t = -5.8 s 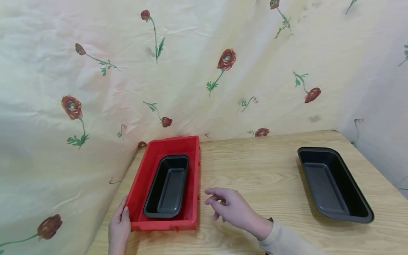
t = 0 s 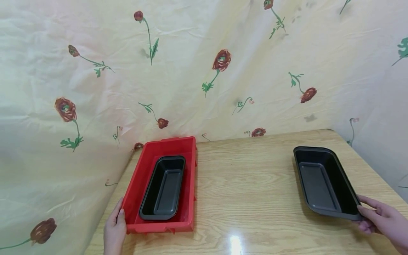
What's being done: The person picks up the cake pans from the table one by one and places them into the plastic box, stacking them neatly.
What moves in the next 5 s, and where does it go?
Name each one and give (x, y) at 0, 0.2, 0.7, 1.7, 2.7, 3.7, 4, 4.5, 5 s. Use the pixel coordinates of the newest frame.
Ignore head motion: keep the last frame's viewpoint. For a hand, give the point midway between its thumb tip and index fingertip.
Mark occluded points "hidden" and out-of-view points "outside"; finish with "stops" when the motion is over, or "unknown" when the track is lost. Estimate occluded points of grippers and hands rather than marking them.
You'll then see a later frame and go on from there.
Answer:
black rectangular cake pan: (327, 183) (327, 183) (326, 182) (312, 176) (293, 175) (276, 173) (271, 173) (260, 172) (252, 171)

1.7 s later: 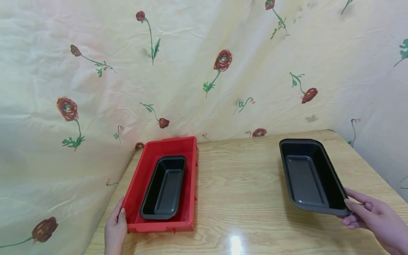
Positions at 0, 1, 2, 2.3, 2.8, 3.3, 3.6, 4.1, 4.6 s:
black rectangular cake pan: (313, 176) (294, 175) (276, 173) (272, 173) (261, 172) (253, 171) (249, 170) (240, 170) (231, 170)
right hand: (351, 196) (331, 193) (314, 188) (308, 188) (297, 186) (288, 182) (283, 180) (271, 180) (262, 179)

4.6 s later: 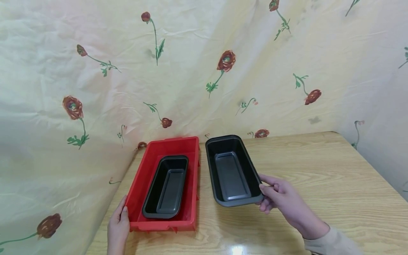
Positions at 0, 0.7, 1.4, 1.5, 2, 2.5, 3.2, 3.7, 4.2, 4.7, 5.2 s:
black rectangular cake pan: (233, 171) (221, 173) (208, 174) (206, 174) (198, 175) (189, 176) (176, 180) (171, 182) (167, 180) stops
right hand: (264, 180) (249, 182) (235, 181) (234, 181) (224, 182) (214, 181) (200, 185) (193, 187) (186, 185) stops

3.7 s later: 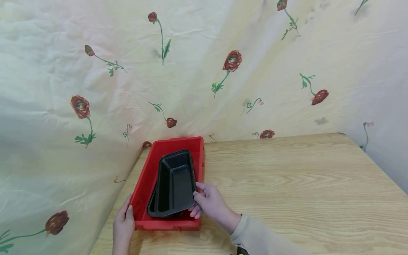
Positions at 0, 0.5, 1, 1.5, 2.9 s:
right hand: (198, 187) (191, 185) (190, 184) (190, 186) (214, 192)

